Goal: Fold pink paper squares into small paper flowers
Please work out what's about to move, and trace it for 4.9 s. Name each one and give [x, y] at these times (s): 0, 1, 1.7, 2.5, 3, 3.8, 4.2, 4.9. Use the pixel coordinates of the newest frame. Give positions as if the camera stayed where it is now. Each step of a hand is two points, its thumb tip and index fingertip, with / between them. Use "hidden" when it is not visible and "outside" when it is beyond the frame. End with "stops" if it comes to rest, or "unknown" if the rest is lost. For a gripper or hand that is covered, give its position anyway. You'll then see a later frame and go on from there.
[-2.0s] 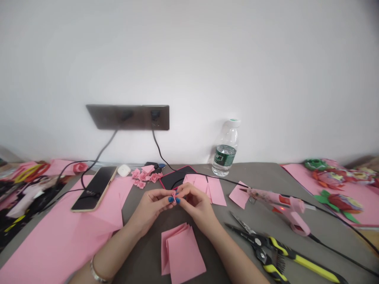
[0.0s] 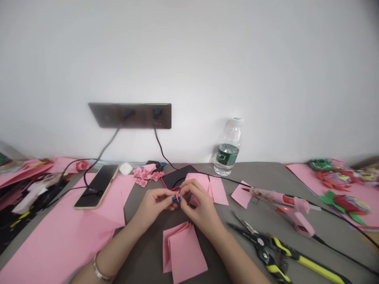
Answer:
left hand: [177, 197]/[181, 195] [177, 194]/[180, 194] [177, 198]/[178, 198] [178, 195]/[178, 195] [176, 193]/[178, 191] [180, 200]/[180, 200] [179, 200]/[179, 199] [176, 194]/[172, 193]
right hand: [184, 198]/[182, 199] [182, 198]/[181, 200] [182, 198]/[181, 200] [181, 197]/[181, 199] [180, 191]/[182, 195] [180, 195]/[181, 198] [180, 196]/[182, 200] [179, 193]/[178, 191]

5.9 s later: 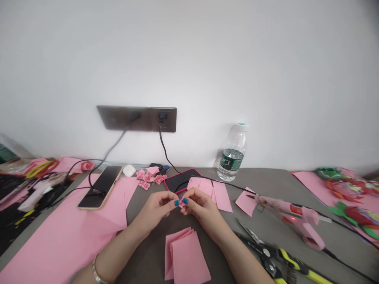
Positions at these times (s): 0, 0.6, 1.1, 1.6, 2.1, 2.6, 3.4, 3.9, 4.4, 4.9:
left hand: [181, 199]/[180, 206] [182, 200]/[178, 201] [180, 198]/[178, 199] [180, 199]/[179, 204] [179, 200]/[178, 201] stops

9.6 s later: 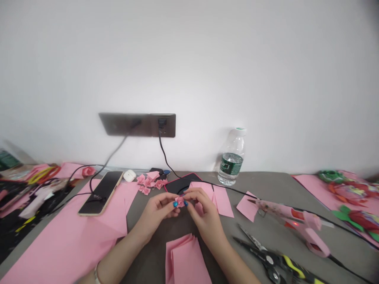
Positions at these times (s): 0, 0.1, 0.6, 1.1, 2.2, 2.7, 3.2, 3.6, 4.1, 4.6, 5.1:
small pink paper flower: [181, 202] [181, 202] [181, 201] [181, 206] [182, 206] [180, 202] [181, 205] [181, 209] [157, 183] [156, 192] [156, 192]
left hand: [179, 201]/[180, 199] [179, 200]/[180, 199] [180, 203]/[181, 200] [183, 203]/[182, 204] [182, 206]/[182, 206] [179, 200]/[177, 201] [181, 204]/[180, 204] [185, 205]/[184, 209] [157, 183]/[155, 181] [154, 184]/[155, 172] [191, 266]/[189, 238]
right hand: [188, 202]/[182, 202] [188, 201]/[184, 199] [184, 201]/[183, 197] [184, 200]/[182, 204] [184, 200]/[184, 203] [188, 198]/[185, 196] [183, 202]/[184, 207] [185, 198]/[185, 205] [186, 198]/[185, 204] [186, 197]/[186, 204] [192, 195]/[187, 197]

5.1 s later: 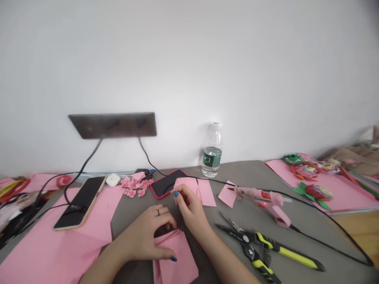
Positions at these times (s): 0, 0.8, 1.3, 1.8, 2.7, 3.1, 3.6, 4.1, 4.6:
pink paper square: hidden [163, 204] [160, 200] [164, 205] [170, 201] [167, 207] [161, 202] [161, 204] [163, 205]
stack of folded pink paper: [175, 259] [161, 226] stops
left hand: [177, 261]/[175, 233] [153, 196]/[156, 202] [149, 194]/[148, 198] [158, 202]/[162, 192] [159, 209]/[174, 207] [165, 207]/[165, 215] [165, 203]/[167, 204] [162, 202]/[163, 205] [164, 203]/[164, 209]
right hand: [175, 192]/[171, 195] [171, 196]/[170, 191] [167, 207]/[167, 188] [170, 196]/[168, 204] [170, 195]/[168, 200] [170, 197]/[169, 205] [167, 200]/[170, 208] [164, 203]/[171, 207] [167, 200]/[175, 209]

